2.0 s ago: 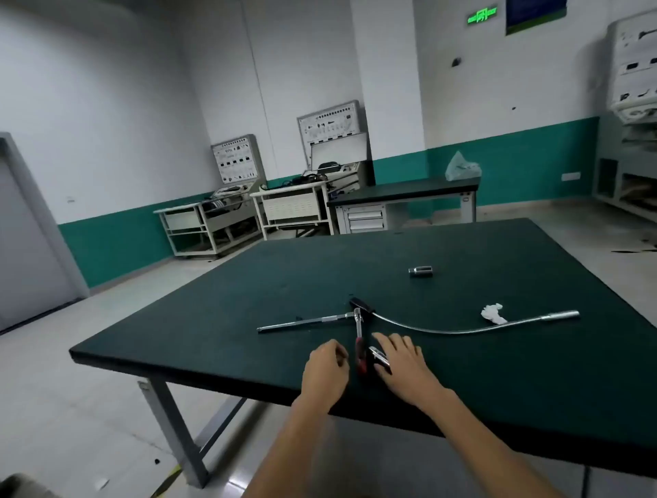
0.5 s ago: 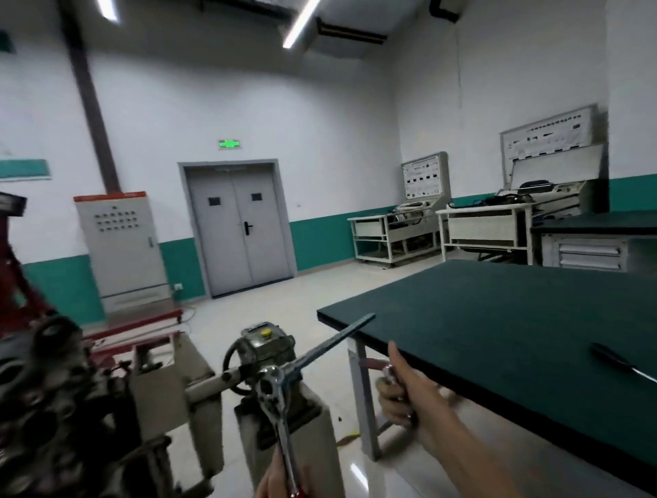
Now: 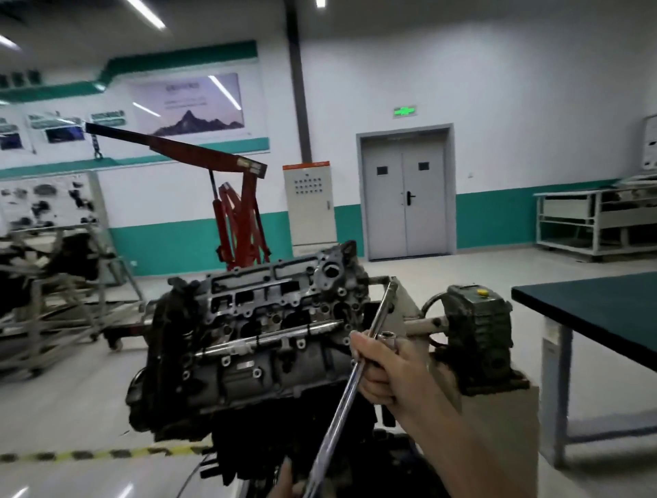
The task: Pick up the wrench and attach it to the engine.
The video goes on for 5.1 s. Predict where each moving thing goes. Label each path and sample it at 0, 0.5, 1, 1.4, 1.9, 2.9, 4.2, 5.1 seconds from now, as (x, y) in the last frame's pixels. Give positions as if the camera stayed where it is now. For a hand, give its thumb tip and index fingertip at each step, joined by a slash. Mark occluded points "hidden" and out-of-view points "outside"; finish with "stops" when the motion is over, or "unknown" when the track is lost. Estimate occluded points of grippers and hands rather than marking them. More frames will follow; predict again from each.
red-handled ratchet wrench with extension bar: hidden hidden (257, 385) (264, 387) (265, 395) (261, 392) (279, 404) (277, 402)
chrome deep socket: hidden hidden (349, 326) (331, 305) (329, 304) (333, 326) (338, 317) (324, 306)

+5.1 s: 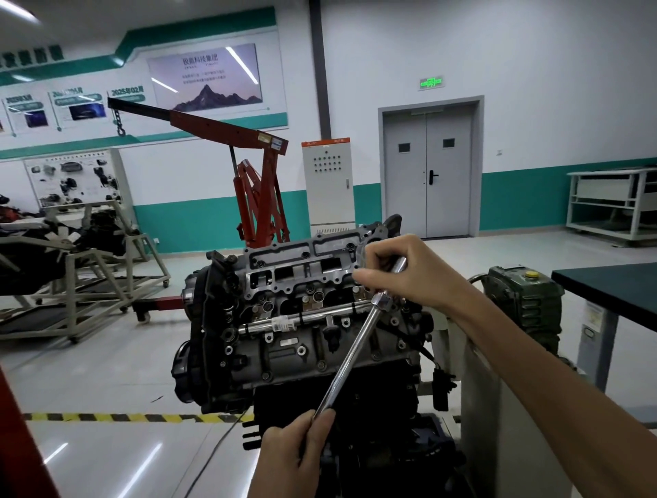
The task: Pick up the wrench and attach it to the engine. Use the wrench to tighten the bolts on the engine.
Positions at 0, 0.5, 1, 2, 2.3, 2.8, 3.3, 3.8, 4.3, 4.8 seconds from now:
red-handled ratchet wrench with extension bar: (339, 382) (296, 332) (311, 338) (346, 352) (349, 361) (349, 308) (285, 372) (321, 349) (346, 307) (325, 349)
chrome deep socket: (390, 282) (293, 203) hidden hidden hidden hidden hidden hidden hidden hidden
left hand: (328, 412)/(330, 433) (303, 353)/(298, 414) unknown
right hand: (349, 270)/(375, 282) outside unknown

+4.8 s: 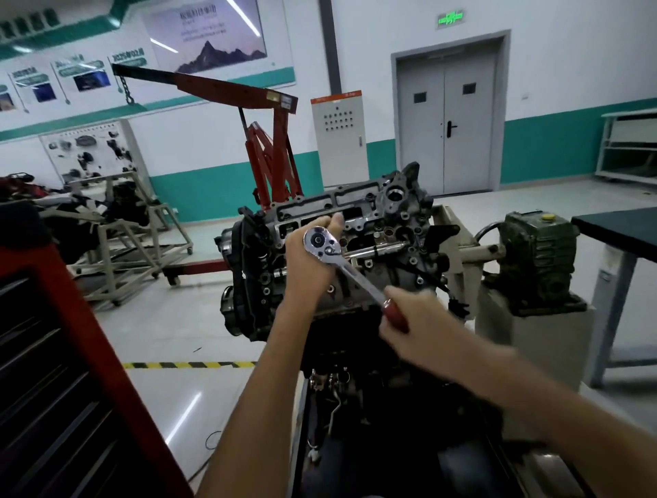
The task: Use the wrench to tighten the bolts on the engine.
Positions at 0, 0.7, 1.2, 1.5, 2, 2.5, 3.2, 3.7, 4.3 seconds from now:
red-handled ratchet wrench with extension bar: (355, 275) (358, 273) (331, 294) (371, 251) (355, 273) (335, 293) (347, 282) (338, 294) (339, 290)
left hand: (340, 216)/(328, 252) (341, 222)/(325, 253) (324, 209)/(325, 244) (347, 219)/(325, 250) (341, 217)/(326, 253) (330, 211)/(330, 245) (339, 217)/(335, 252) (334, 213)/(339, 245) (326, 214)/(328, 244)
right hand: (376, 317)/(387, 317) (384, 309)/(394, 307) (320, 365)/(331, 361) (410, 267)/(420, 265) (380, 315)/(390, 317) (331, 354)/(344, 358) (360, 332)/(370, 330) (331, 353)/(349, 361) (340, 347)/(356, 349)

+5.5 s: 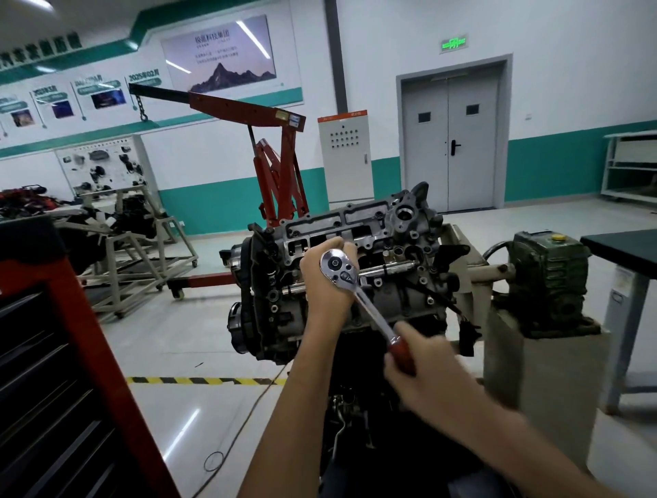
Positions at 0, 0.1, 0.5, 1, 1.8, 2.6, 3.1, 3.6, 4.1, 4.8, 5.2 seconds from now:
red-handled ratchet wrench with extension bar: (366, 304) (353, 310) (378, 279) (376, 281) (368, 284) (347, 319) (371, 287) (368, 287) (344, 317) (358, 309) (345, 325)
left hand: (348, 242)/(346, 266) (350, 241)/(348, 265) (357, 254)/(343, 279) (356, 258)/(344, 276) (344, 249)/(338, 271) (334, 237)/(334, 272) (344, 242)/(331, 277) (347, 245)/(328, 276) (335, 248)/(323, 283) (343, 250)/(335, 283) (336, 248)/(334, 282)
right hand: (380, 357)/(389, 356) (344, 377)/(360, 381) (425, 303)/(426, 297) (418, 317)/(421, 316) (413, 307)/(412, 301) (352, 383)/(363, 374) (416, 316)/(417, 311) (395, 328)/(409, 330) (352, 367)/(372, 374) (378, 358)/(391, 363) (341, 383)/(361, 394)

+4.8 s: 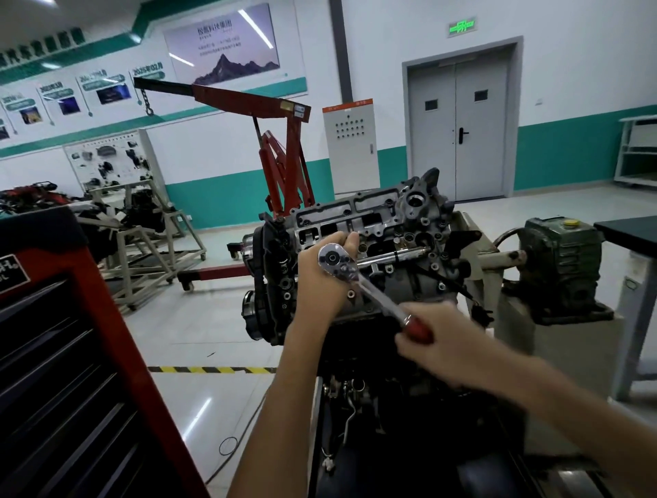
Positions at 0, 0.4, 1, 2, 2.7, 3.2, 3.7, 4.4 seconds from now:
red-handled ratchet wrench with extension bar: (373, 292) (360, 308) (370, 307) (383, 279) (380, 276) (360, 312) (376, 311) (391, 300)
left hand: (356, 235)/(350, 267) (350, 233)/(349, 266) (354, 231)/(354, 261) (363, 240)/(346, 273) (359, 240)/(347, 270) (351, 238)/(350, 268) (356, 232)/(359, 264) (368, 249)/(360, 266)
right hand: (393, 340)/(406, 343) (357, 363)/(377, 374) (373, 358)/(395, 368) (421, 303)/(431, 307) (419, 308)/(427, 309) (370, 365)/(373, 359) (380, 360)/(395, 367) (406, 344)/(421, 350)

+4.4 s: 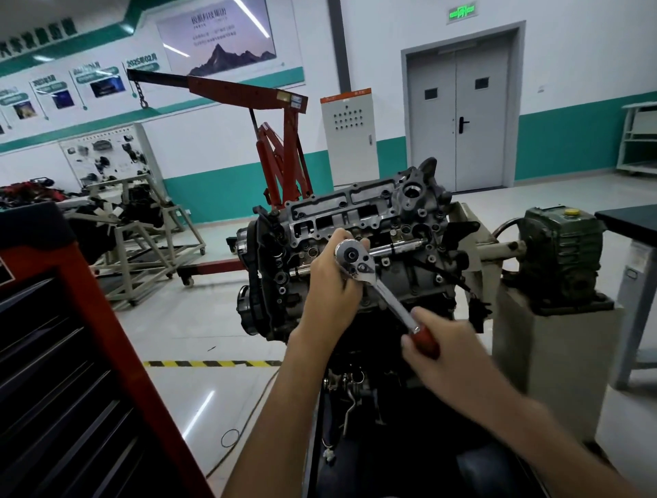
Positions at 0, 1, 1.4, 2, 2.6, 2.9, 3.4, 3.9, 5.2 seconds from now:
red-handled ratchet wrench with extension bar: (386, 294) (367, 294) (359, 303) (374, 287) (385, 266) (352, 303) (375, 302) (390, 267) (385, 266)
left hand: (361, 242)/(354, 260) (359, 232)/(341, 268) (344, 223)/(344, 263) (354, 237)/(340, 269) (359, 234)/(342, 264) (356, 232)/(349, 262) (359, 236)/(352, 259) (360, 236)/(353, 256) (355, 241)/(337, 260)
right hand: (402, 339)/(417, 345) (393, 342)/(401, 346) (370, 357)/(380, 353) (408, 318)/(415, 316) (430, 288)/(441, 292) (352, 366)/(368, 374) (381, 359)/(398, 364) (428, 292)/(442, 289) (423, 280)/(435, 272)

